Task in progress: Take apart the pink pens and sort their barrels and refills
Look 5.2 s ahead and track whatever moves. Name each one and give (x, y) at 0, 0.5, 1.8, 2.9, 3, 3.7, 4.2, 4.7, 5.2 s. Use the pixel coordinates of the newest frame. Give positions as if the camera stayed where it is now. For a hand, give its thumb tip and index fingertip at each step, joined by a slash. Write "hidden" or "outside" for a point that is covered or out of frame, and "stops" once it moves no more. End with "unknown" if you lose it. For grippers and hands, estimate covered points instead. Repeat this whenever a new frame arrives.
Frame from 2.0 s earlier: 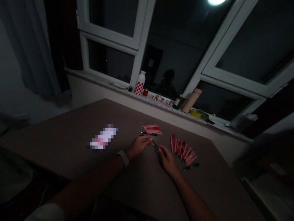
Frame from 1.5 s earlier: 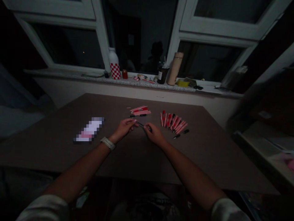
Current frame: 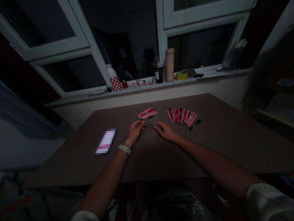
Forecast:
black pen: (152, 126) (154, 128) (157, 127) (160, 123) (161, 123) (163, 122) (161, 123) (157, 126) (149, 124)
left hand: (145, 122)/(145, 122) (150, 127)/(148, 126) (151, 128)/(149, 126) (153, 130)/(152, 131) (153, 129)/(152, 131) (152, 128)/(150, 126) (150, 126)/(149, 126) (150, 127)/(150, 127) (145, 123)/(146, 122)
right hand: (155, 127)/(154, 128) (154, 130)/(152, 129) (154, 129)/(153, 125) (155, 123)/(160, 120) (155, 123)/(159, 120) (156, 120)/(159, 121) (157, 120)/(162, 118) (156, 122)/(161, 122) (153, 118)/(156, 120)

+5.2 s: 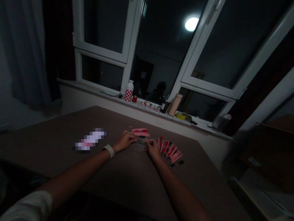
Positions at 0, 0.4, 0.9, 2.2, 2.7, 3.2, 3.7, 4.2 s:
pink pen barrel: (159, 142) (159, 142) (159, 142) (159, 142) (157, 140) (145, 149) stops
left hand: (137, 140)/(137, 140) (134, 137)/(134, 136) (135, 138)/(135, 136) (161, 147)/(159, 147) (157, 147)/(155, 147) (139, 149)/(138, 148) (139, 146)/(135, 150) (138, 144)/(131, 150)
right hand: (146, 139)/(147, 142) (142, 139)/(142, 139) (143, 139)/(143, 138) (137, 163)/(139, 165) (140, 158)/(140, 161) (151, 146)/(149, 149) stops

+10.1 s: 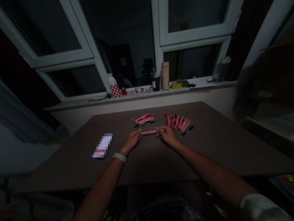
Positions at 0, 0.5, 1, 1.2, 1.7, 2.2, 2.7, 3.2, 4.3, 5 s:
thin white pen refill: hidden hidden hidden hidden hidden (149, 130) (147, 130) (148, 133) (155, 134) (155, 134)
left hand: (141, 129)/(141, 139) (143, 131)/(143, 135) (144, 131)/(144, 136) (142, 130)/(143, 139) (142, 130)/(142, 139) (140, 129)/(141, 131) (138, 129)/(138, 130) (139, 131)/(139, 132) (139, 130)/(139, 130) (145, 132)/(143, 132)

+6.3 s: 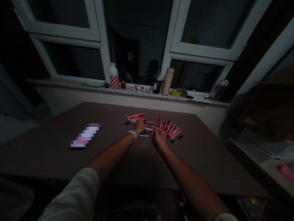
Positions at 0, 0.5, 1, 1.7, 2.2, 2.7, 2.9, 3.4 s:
left hand: (149, 123)/(149, 122) (148, 124)/(148, 124) (148, 125)/(148, 124) (147, 133)/(148, 131) (145, 135)/(146, 133) (144, 132)/(144, 131) (144, 132)/(143, 131) (144, 136)/(143, 135)
right hand: (154, 127)/(152, 133) (154, 127)/(153, 133) (155, 127)/(154, 133) (153, 128)/(153, 129) (153, 128)/(150, 127) (157, 125)/(155, 127) (157, 125)/(155, 128) (152, 129)/(152, 132)

